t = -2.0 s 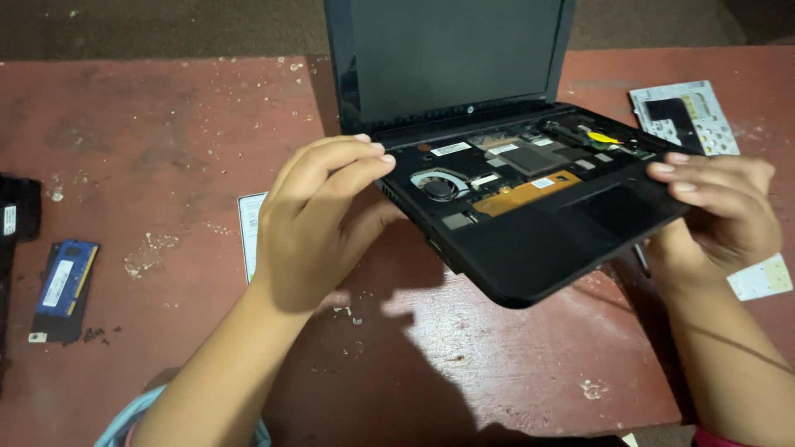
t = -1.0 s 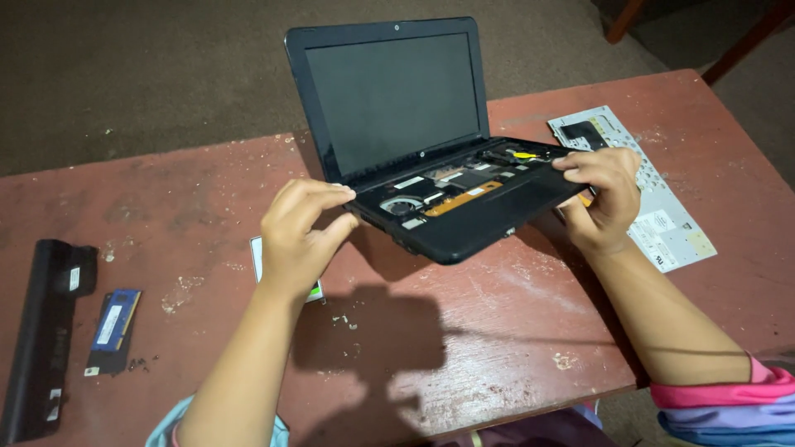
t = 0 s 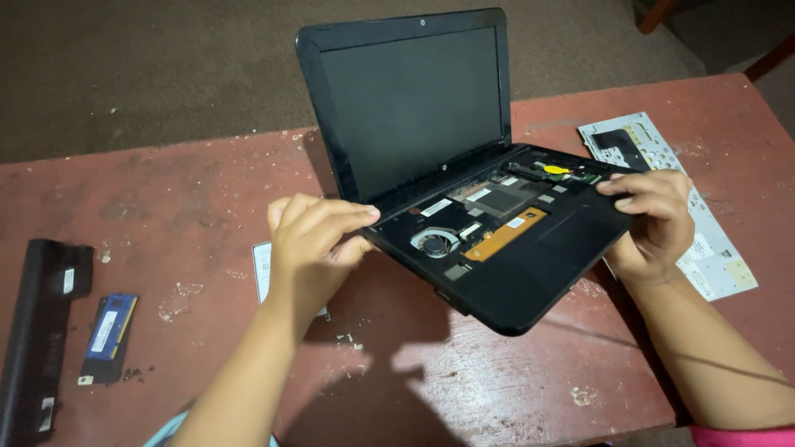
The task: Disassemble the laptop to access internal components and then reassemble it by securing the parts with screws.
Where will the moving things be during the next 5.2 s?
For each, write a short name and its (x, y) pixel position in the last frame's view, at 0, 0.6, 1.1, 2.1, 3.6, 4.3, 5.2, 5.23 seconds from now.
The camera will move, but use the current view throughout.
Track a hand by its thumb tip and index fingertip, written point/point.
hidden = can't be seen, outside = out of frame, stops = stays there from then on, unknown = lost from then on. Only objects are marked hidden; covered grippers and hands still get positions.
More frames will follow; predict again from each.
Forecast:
black HP laptop: (466, 192) (459, 190) (444, 192) (408, 233) (426, 221) (422, 201) stops
left hand: (361, 226)/(372, 220) (409, 292)/(433, 278) (325, 262)/(321, 244) (196, 225)/(213, 262) (223, 230)/(238, 269) (285, 239)/(280, 274) (353, 345)/(371, 296) (356, 347)/(372, 297)
right hand: (616, 210)/(624, 209) (576, 242)/(597, 231) (568, 214)/(552, 201) (513, 277)/(520, 252) (550, 273)/(540, 279) (543, 252)/(556, 260) (551, 258)/(538, 257) (549, 260)/(537, 254)

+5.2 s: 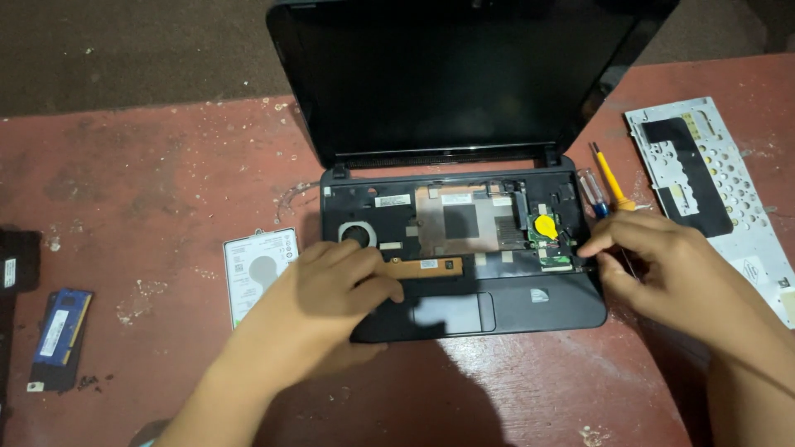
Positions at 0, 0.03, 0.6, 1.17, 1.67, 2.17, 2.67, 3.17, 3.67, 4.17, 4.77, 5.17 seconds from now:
white and green hard drive: (261, 276) (261, 276) (261, 276) (261, 276) (261, 276) (267, 280) (265, 271) (193, 163) (201, 175) stops
bunch of small black screws: (89, 381) (89, 381) (89, 381) (89, 381) (89, 381) (89, 381) (89, 381) hidden hidden hidden (115, 371) hidden
left hand: (369, 346)/(393, 297) (372, 348)/(393, 298) (445, 355)/(411, 231) (361, 275)/(331, 194) (72, 410)/(70, 372) (299, 354)/(267, 308) (274, 338)/(254, 278) (178, 215)/(180, 167) (75, 325)/(68, 275) (193, 396)/(92, 359) (188, 399)/(76, 363) (234, 388)/(139, 346)
right hand: (600, 261)/(583, 258) (597, 263)/(582, 255) (527, 315)/(544, 198) (551, 283)/(553, 191) (590, 260)/(597, 189) (590, 241)/(596, 171) (578, 258)/(579, 190) (572, 261)/(570, 190) (574, 264)/(571, 196) (573, 258)/(569, 192) (569, 256)/(565, 190) (568, 255)/(563, 188)

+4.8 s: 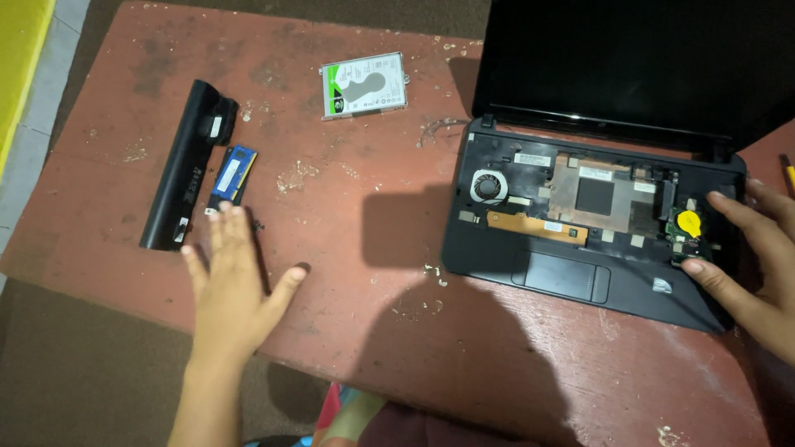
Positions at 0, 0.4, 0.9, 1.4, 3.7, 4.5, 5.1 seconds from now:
yellow screwdriver with red cap: (790, 176) (790, 176) (790, 176) (790, 176) outside (771, 226) (743, 241)
bunch of small black screws: (257, 226) hidden hidden hidden (426, 177) stops
left hand: (301, 268)/(235, 208) (337, 273)/(279, 213) (404, 259)/(357, 191) (416, 208)/(413, 169) (538, 200)/(530, 179) (537, 198)/(525, 178) (536, 187)/(533, 169)
right hand: (697, 264)/(720, 194) (696, 263)/(719, 191) (694, 261)/(719, 191) (694, 269)/(718, 198) outside (766, 264)/(757, 245) (705, 292)/(714, 244)

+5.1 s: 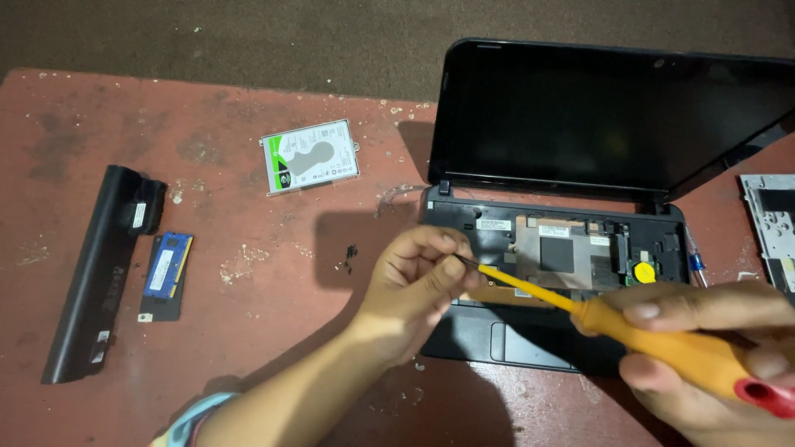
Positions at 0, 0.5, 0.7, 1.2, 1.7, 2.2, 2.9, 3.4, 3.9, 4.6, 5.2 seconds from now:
yellow screwdriver with red cap: (634, 329) (660, 310) (662, 310) (572, 178) (550, 193) (511, 201) (481, 195) (483, 196) (481, 194) (489, 183) (490, 187)
single small black screw: (462, 258) (474, 256) (477, 260) (478, 215) (470, 231) hidden hidden hidden hidden hidden hidden
left hand: (460, 268)/(454, 253) (478, 269)/(475, 231) (495, 280)/(492, 216) (468, 255)/(454, 212) (471, 260)/(449, 210) (469, 258)/(445, 208) (470, 256)/(444, 205) (472, 255)/(446, 202) (470, 257)/(444, 206) stops
right hand: (617, 354)/(618, 307) (664, 321)/(751, 293) (678, 321)/(766, 300) (544, 169)/(625, 132) (517, 194)/(578, 161) (512, 203)/(512, 180) (506, 194)/(464, 160) (455, 192)/(479, 190) (482, 181)/(456, 161) (493, 173)/(463, 122) (523, 181)/(458, 128)

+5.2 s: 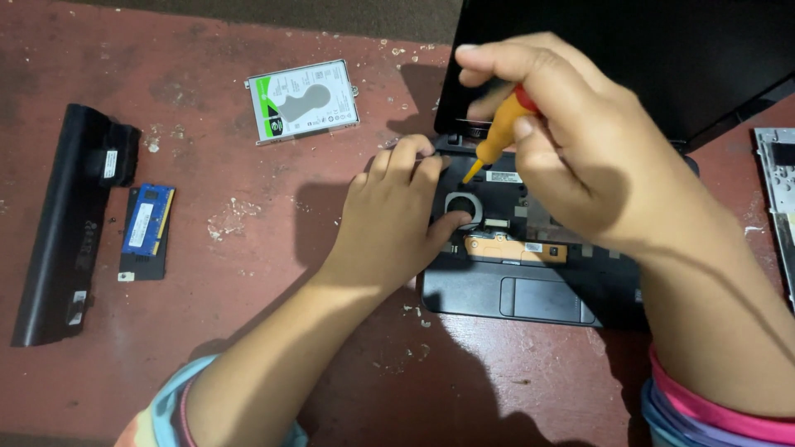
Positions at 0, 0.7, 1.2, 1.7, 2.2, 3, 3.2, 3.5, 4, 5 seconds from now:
yellow screwdriver with red cap: (499, 133) (499, 137) (495, 143) (496, 142) (496, 140) (497, 143) (497, 143) (494, 148) stops
right hand: (535, 126)/(465, 64) (527, 113)/(471, 82) (484, 127)/(465, 91) (468, 133)/(467, 113) (514, 113)/(465, 90) (541, 123)/(465, 92) (511, 115)/(466, 97) (491, 119)/(488, 120) (512, 127)/(465, 118) (489, 128)/(473, 127)

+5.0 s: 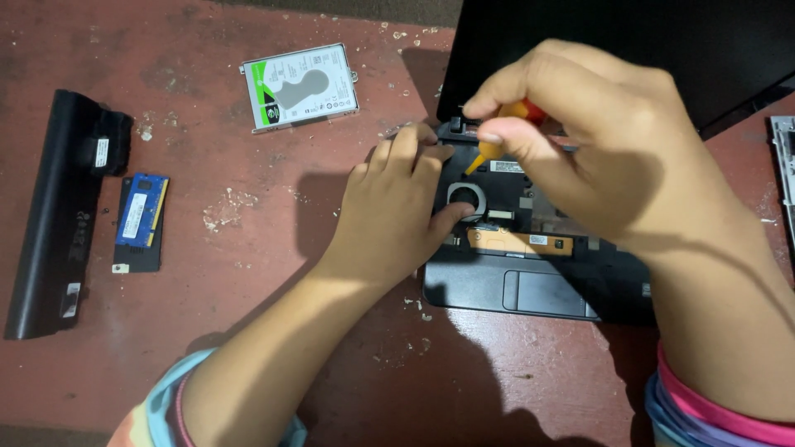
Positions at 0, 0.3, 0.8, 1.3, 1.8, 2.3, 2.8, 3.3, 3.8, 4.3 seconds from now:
right hand: (496, 113)/(479, 112) (481, 115)/(499, 126) (511, 114)/(471, 100) (494, 111)/(498, 123) (509, 123)/(494, 139) (487, 106)/(505, 115) (506, 112)/(471, 117) (530, 113)/(481, 113) (492, 130)/(489, 136) (533, 111)/(495, 114)

